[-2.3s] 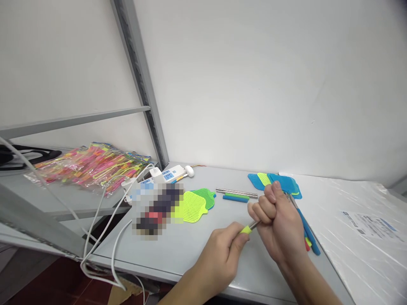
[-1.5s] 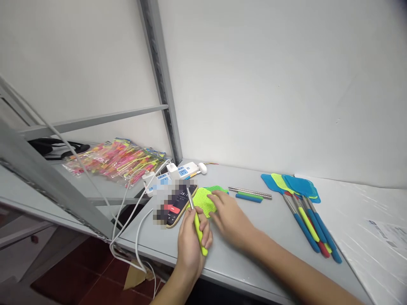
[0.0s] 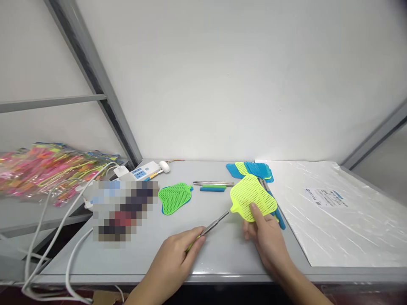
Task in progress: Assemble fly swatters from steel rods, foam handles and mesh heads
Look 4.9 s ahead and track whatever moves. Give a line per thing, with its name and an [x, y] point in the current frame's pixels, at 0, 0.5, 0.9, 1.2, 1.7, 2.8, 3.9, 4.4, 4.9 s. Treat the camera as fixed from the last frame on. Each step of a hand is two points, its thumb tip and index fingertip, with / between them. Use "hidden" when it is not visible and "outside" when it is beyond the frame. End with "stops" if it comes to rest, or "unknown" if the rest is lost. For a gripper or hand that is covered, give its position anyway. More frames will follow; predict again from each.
steel rod with yellow foam handle: [202, 234] [204, 233] [204, 234] [205, 234] [204, 234] [216, 219] [218, 233] [228, 237] [246, 224]
yellow mesh swatter head: [252, 198] [254, 200] [254, 201] [256, 201] [254, 201] [259, 202] [310, 200] [344, 216] outside
left hand: [204, 241]/[211, 232] [204, 243]/[211, 232] [204, 245]/[212, 234] [204, 245]/[212, 234] [205, 243]/[212, 235] [217, 220]/[212, 236] [196, 247]/[200, 248] [211, 244]/[213, 253] [181, 237]/[185, 231]
right hand: [251, 205]/[247, 229] [250, 206]/[250, 236] [252, 207]/[252, 235] [251, 207]/[252, 237] [251, 205]/[251, 235] [253, 205]/[249, 215] [280, 200]/[283, 209] [248, 222]/[243, 235] [338, 204]/[324, 210]

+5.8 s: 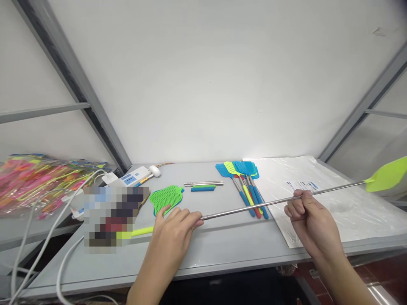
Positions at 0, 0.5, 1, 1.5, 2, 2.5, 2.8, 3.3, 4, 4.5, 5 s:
steel rod with yellow foam handle: [242, 209] [283, 207] [282, 215] [264, 211] [244, 213] [240, 216] [238, 212] [248, 213] [240, 214] [220, 207] [216, 218]
yellow mesh swatter head: [389, 175] hidden hidden hidden hidden hidden hidden hidden hidden [303, 187] [291, 208]
left hand: [198, 219]/[202, 222] [208, 222]/[208, 222] [198, 225]/[200, 228] [159, 226]/[164, 223] [142, 227]/[155, 221] [135, 229]/[148, 225] [129, 226]/[140, 221] [158, 221]/[167, 219] [131, 224]/[142, 222] [129, 219]/[138, 218] [161, 216]/[171, 217]
right hand: [306, 190]/[296, 193] [256, 208]/[251, 212] [263, 212]/[256, 213] [263, 203]/[256, 207] [267, 204]/[260, 209] [269, 205]/[260, 211] [278, 197]/[269, 204] [254, 204]/[240, 209] [248, 196]/[229, 191] [275, 182]/[259, 186] [242, 198]/[219, 199]

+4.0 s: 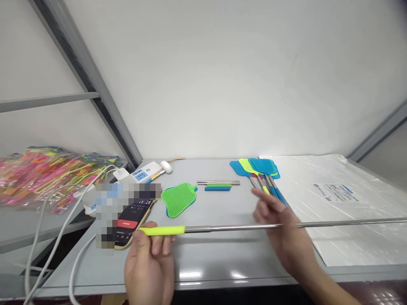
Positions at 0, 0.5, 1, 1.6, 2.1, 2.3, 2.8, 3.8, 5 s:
steel rod with yellow foam handle: [277, 225] [247, 213] [244, 226] [195, 223] [210, 213] [207, 216] [225, 218] [266, 191] [259, 189]
yellow mesh swatter head: hidden [376, 198] [357, 226] [298, 210] [297, 202] [294, 205] [292, 211] [249, 162] [242, 164]
telescopic steel rod: [218, 181] [218, 181] [218, 181] [218, 181] [218, 181] [218, 181] [218, 181] [218, 181] [219, 169]
left hand: [144, 228]/[157, 225] [142, 220]/[152, 220] [177, 220]/[189, 220] [132, 225]/[143, 228] [161, 215]/[168, 217] [159, 218]/[170, 218] [196, 216]/[200, 222] [208, 220]/[206, 218] [205, 223]/[207, 221]
right hand: [287, 203]/[258, 194] [312, 186]/[292, 189] [274, 203]/[245, 203] [283, 260]/[264, 214] [286, 200]/[283, 202] [283, 203]/[279, 207] [250, 221]/[244, 208] [266, 183]/[265, 182] [221, 173]/[219, 172]

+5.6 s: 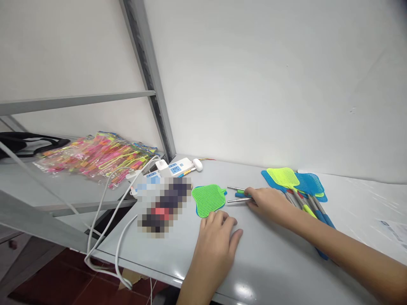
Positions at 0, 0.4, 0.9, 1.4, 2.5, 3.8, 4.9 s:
telescopic steel rod: [247, 200] [250, 201] [282, 204] [297, 186] [312, 210] [261, 235] [210, 204]
blue foam handle: [242, 196] [247, 210] [234, 220] [241, 225] [245, 230] [229, 246] [207, 215]
left hand: [238, 230]/[239, 228] [243, 231]/[241, 222] [233, 227]/[239, 229] [240, 231]/[239, 241] [247, 235]/[250, 230] [199, 211]/[222, 222] [210, 217]/[213, 211]
right hand: [252, 200]/[249, 197] [244, 208]/[246, 210] [267, 192]/[265, 210] [290, 166]/[296, 201] [301, 194]/[301, 220] [267, 198]/[271, 212] [226, 220]/[222, 214]

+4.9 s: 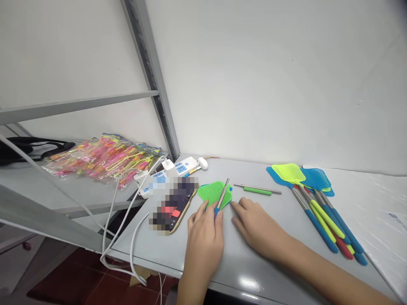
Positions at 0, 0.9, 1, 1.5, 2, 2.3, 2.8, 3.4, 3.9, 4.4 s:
telescopic steel rod: [220, 202] [215, 198] [215, 199] [228, 205] [252, 221] [249, 219] [255, 224] [255, 225] [259, 232] [279, 238]
blue foam handle: [216, 213] [213, 209] [213, 210] [223, 214] [243, 230] [242, 227] [247, 230] [248, 230] [250, 239] [268, 249]
blue mesh swatter head: hidden [223, 209] [232, 218] [274, 230] [280, 235] [315, 204] [333, 197] [322, 201] [319, 205] [337, 206]
green mesh swatter head: [214, 194] [222, 210] [221, 209] [224, 204] stops
left hand: [220, 214]/[222, 208] [217, 210]/[217, 219] [217, 210]/[219, 218] [227, 216]/[227, 206] [248, 231]/[246, 238] [247, 228]/[245, 234] [250, 234]/[249, 237] [251, 234]/[251, 237] [254, 241]/[255, 241] [278, 248]/[278, 257]
right hand: [236, 217]/[230, 211] [240, 210]/[239, 211] [247, 213]/[247, 217] [285, 232]/[282, 217] [282, 235]/[290, 227] [324, 201]/[332, 219] [332, 200]/[330, 218] [319, 206]/[329, 239] [313, 210]/[315, 222] [308, 219]/[317, 242]

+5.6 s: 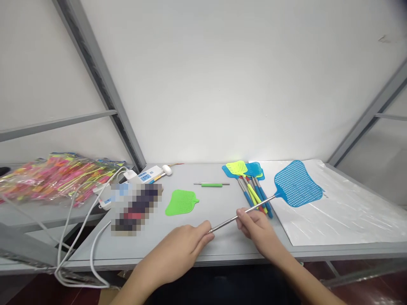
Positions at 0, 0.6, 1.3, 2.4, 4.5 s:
telescopic steel rod: [238, 217] [256, 212] [256, 203] [284, 201] [229, 221]
blue foam handle: hidden hidden hidden [188, 236] [197, 232]
blue mesh swatter head: [298, 184] [355, 171] [365, 164] [401, 143] [295, 200]
left hand: [211, 235]/[203, 247] [205, 236]/[197, 249] [189, 236]/[185, 244] [191, 239]/[185, 254] [194, 231]/[192, 248]
right hand: [240, 208]/[243, 229] [246, 204]/[248, 227] [250, 201]/[251, 213] [255, 206]/[248, 210] unknown

